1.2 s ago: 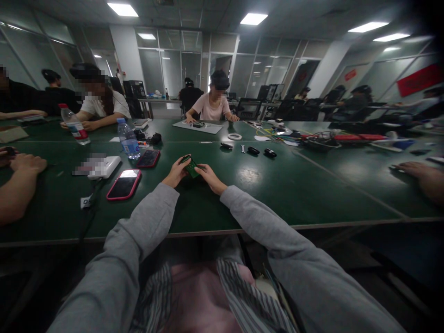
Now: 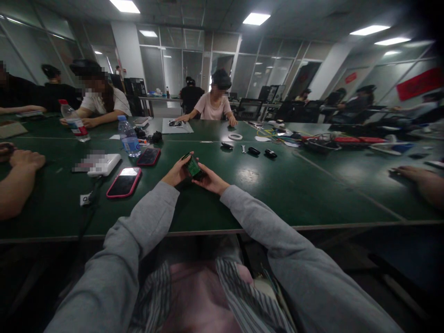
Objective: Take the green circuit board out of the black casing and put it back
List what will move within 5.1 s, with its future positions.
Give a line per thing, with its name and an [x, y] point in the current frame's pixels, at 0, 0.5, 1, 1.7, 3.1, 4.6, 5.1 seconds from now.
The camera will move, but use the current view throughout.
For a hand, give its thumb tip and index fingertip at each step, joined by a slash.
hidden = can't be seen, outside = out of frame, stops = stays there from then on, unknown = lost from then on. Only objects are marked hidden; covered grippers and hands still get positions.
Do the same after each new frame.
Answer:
black casing: [192, 166] [194, 164] [199, 160] [199, 152] stops
left hand: [191, 157]/[194, 152] [191, 157]/[196, 159] [191, 150]/[200, 154] [192, 144]/[196, 149] [189, 143]/[194, 149] stops
right hand: [198, 164]/[195, 164] [200, 163]/[199, 163] [199, 159]/[202, 156] [198, 150]/[202, 147] stops

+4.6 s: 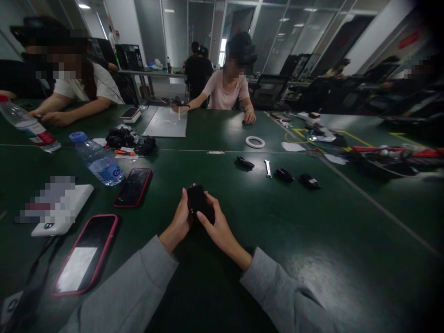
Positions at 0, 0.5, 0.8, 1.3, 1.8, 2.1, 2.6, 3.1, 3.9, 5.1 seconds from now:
black casing: [200, 203] [201, 204] [202, 204] [213, 198] [213, 190] [213, 190] [217, 191] stops
green circuit board: hidden hidden hidden [193, 200] [189, 193] [186, 193] [186, 194] [183, 196] [195, 194] [191, 195]
left hand: [185, 187]/[195, 185] [185, 188]/[195, 185] [187, 191]/[195, 184] [180, 186]/[196, 185] [176, 180]/[194, 181] [176, 181]/[193, 180] [176, 182]/[192, 182] [182, 183]/[194, 179] [194, 188]/[195, 184] [186, 184]/[198, 183]
right hand: [199, 212]/[204, 192] [196, 215]/[204, 193] [196, 216]/[205, 193] [206, 206]/[217, 186] [210, 198]/[216, 184] [219, 192]/[218, 184] [226, 191]/[223, 188] [197, 204]/[197, 199] [199, 204]/[202, 189] [193, 214]/[190, 197]

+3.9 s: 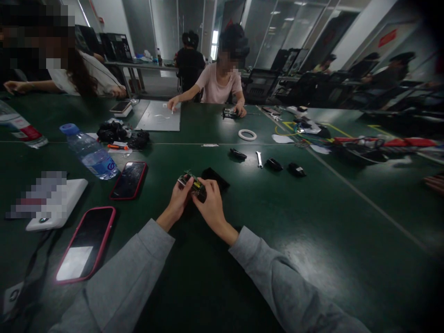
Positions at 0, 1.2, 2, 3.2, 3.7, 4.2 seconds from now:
black casing: [216, 179] [216, 179] [215, 180] [249, 170] [285, 181] [348, 200]
green circuit board: [191, 184] [187, 185] [182, 182] [180, 184] [181, 184] [185, 186]
left hand: [190, 178]/[190, 176] [182, 175]/[194, 175] [174, 174]/[184, 171] [174, 173]/[183, 175] [174, 174]/[183, 174] [181, 177]/[183, 175]
right hand: [195, 193]/[198, 179] [190, 202]/[186, 187] [218, 186]/[220, 174] [252, 177]/[259, 163] unknown

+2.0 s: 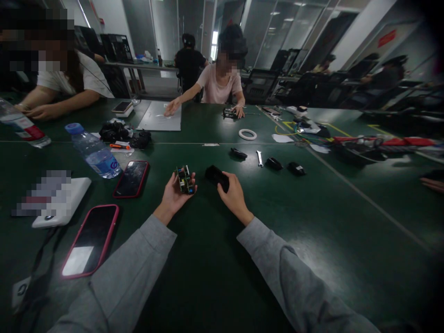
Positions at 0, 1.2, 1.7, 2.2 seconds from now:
black casing: [217, 179] [250, 168] [285, 178] [347, 196]
right hand: [220, 184]/[222, 173] [253, 175]/[260, 162] unknown

